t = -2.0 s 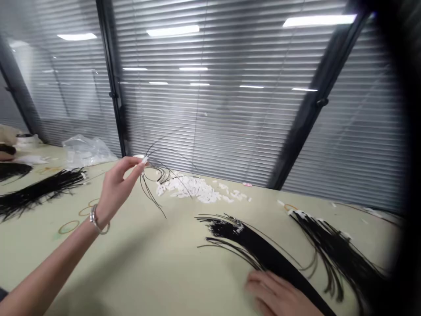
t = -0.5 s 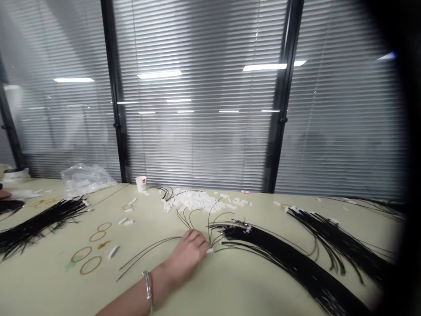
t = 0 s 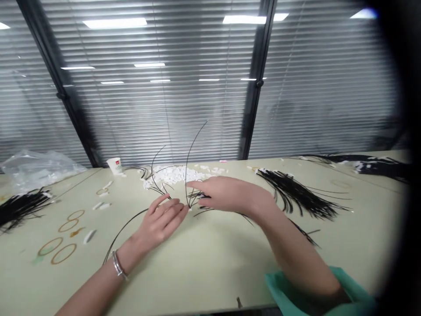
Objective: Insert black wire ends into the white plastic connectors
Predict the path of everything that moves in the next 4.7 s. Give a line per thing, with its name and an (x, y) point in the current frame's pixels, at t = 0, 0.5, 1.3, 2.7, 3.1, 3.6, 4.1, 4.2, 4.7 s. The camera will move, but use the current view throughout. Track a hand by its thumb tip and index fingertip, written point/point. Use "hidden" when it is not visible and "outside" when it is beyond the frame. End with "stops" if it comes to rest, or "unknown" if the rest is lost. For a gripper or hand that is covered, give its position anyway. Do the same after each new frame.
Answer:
white connector with several black wires: (189, 209) (183, 219) (159, 192) (190, 221) (199, 238) (203, 241) stops
single black wire: hidden hidden hidden (205, 231) (222, 209) (220, 208) (220, 214) stops
left hand: (177, 214)/(186, 210) (175, 222)/(180, 226) (156, 195)/(160, 191) (183, 221)/(189, 220) (194, 240)/(198, 244) (197, 239)/(199, 245) stops

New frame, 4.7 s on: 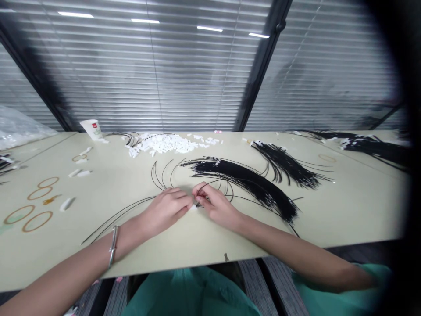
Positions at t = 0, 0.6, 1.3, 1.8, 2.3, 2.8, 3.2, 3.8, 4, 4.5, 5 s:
single black wire: (214, 181) (216, 182) (219, 185) (231, 210) (213, 179) (208, 179) (209, 178) (193, 161) (196, 161) (204, 175) (207, 176)
right hand: (200, 196)/(194, 196) (200, 197)/(194, 199) (197, 200)/(192, 200) (193, 206)/(193, 202) (195, 195)/(194, 197) (196, 197)/(193, 196) (197, 197)/(193, 196) (200, 198)/(196, 198) (200, 198)/(197, 198) (201, 201)/(197, 200) (201, 202)/(196, 204)

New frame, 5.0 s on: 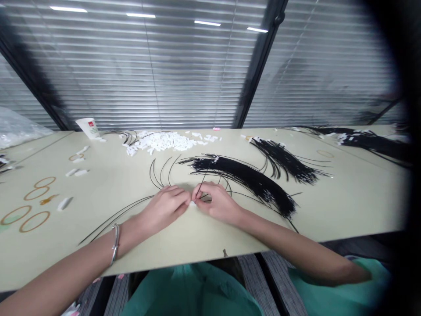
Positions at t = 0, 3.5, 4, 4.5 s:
white connector with several black wires: (193, 204) (187, 197) stops
single black wire: (205, 173) (174, 169) stops
left hand: (188, 202)/(185, 205) (181, 199)/(190, 191) (181, 199)/(190, 190) (183, 202)/(187, 195)

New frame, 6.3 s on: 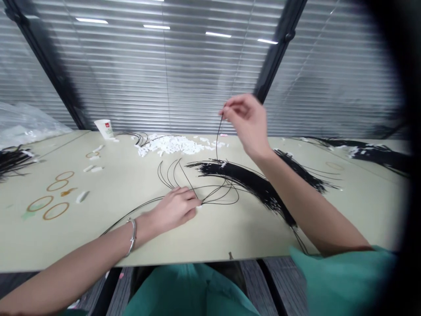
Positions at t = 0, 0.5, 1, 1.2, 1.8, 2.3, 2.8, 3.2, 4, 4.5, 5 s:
white connector with several black wires: (199, 206) (199, 205) (200, 206) (200, 205) (200, 205) (200, 205) (198, 206) (197, 204) (196, 203) (198, 193) (191, 178)
single black wire: (187, 178) (191, 175) (192, 176) (193, 177) (197, 173) (196, 173) (193, 177) (196, 174) (199, 176) (193, 166) (170, 161)
single black wire: (217, 151) (333, 148) (230, 186) (231, 188) (244, 199) (244, 200) (243, 214) (244, 201) (241, 211) (239, 220) (226, 219)
left hand: (195, 208)/(199, 207) (193, 206)/(195, 204) (195, 208)/(194, 209) (195, 207)/(194, 209) (195, 207)/(194, 209) (196, 207)/(194, 209) (194, 207)/(190, 206) (192, 204)/(190, 206) (193, 204)/(195, 200) (189, 195)/(192, 194) (185, 183)/(182, 180)
right hand: (225, 110)/(228, 105) (240, 115)/(237, 104) (198, 195)/(200, 200) (199, 199)/(200, 202) (200, 199)/(201, 202) (200, 200)/(201, 203) (197, 203)/(199, 207) (199, 201)/(201, 201) (201, 201)/(205, 204) (205, 199)/(205, 198) (207, 193)/(205, 184)

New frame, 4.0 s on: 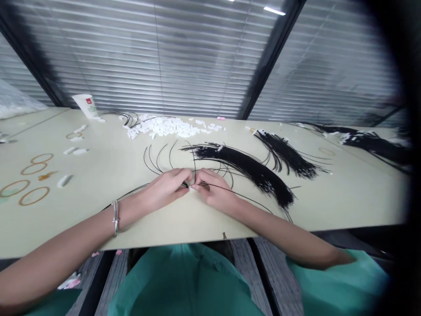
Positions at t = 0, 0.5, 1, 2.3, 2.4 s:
white connector with several black wires: (191, 187) (193, 176) (185, 161) (169, 140) (168, 142)
single black wire: (194, 159) (187, 147) (162, 142) hidden hidden
single black wire: (237, 194) (235, 203) (222, 202) (206, 210) (207, 207)
left hand: (187, 188)/(189, 183) (183, 179)/(187, 177) (179, 165)/(176, 163) (165, 150)/(166, 149) (165, 149)/(169, 144)
right hand: (196, 185)/(200, 187) (200, 182)/(200, 182) (202, 176)/(200, 167) (157, 161)/(173, 131) (165, 154)/(166, 133)

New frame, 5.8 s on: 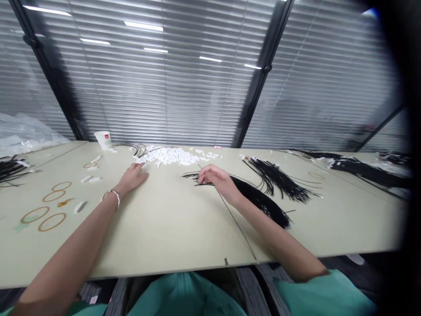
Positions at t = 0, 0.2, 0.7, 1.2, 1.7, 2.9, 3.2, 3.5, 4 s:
single black wire: (234, 219) (227, 197) (198, 172) (203, 170) (191, 156) (194, 163) (187, 160) (188, 165) (183, 171)
small white plastic connector: (141, 164) (141, 167) (186, 201) (188, 205) stops
left hand: (146, 173)/(144, 164) (145, 172)/(145, 170) (188, 202)/(187, 195) (189, 206)/(189, 197) (190, 206)/(190, 198) (190, 205)/(189, 198) (190, 205)/(189, 198) (191, 205)/(189, 199) (189, 205)/(189, 192)
right hand: (207, 171)/(201, 173) (220, 164)/(214, 155) (196, 187)/(194, 191) (194, 191)/(192, 192) (194, 192)/(191, 192) (192, 199)/(189, 195) (193, 200)/(191, 198) (192, 202)/(192, 201) (203, 184)/(198, 182)

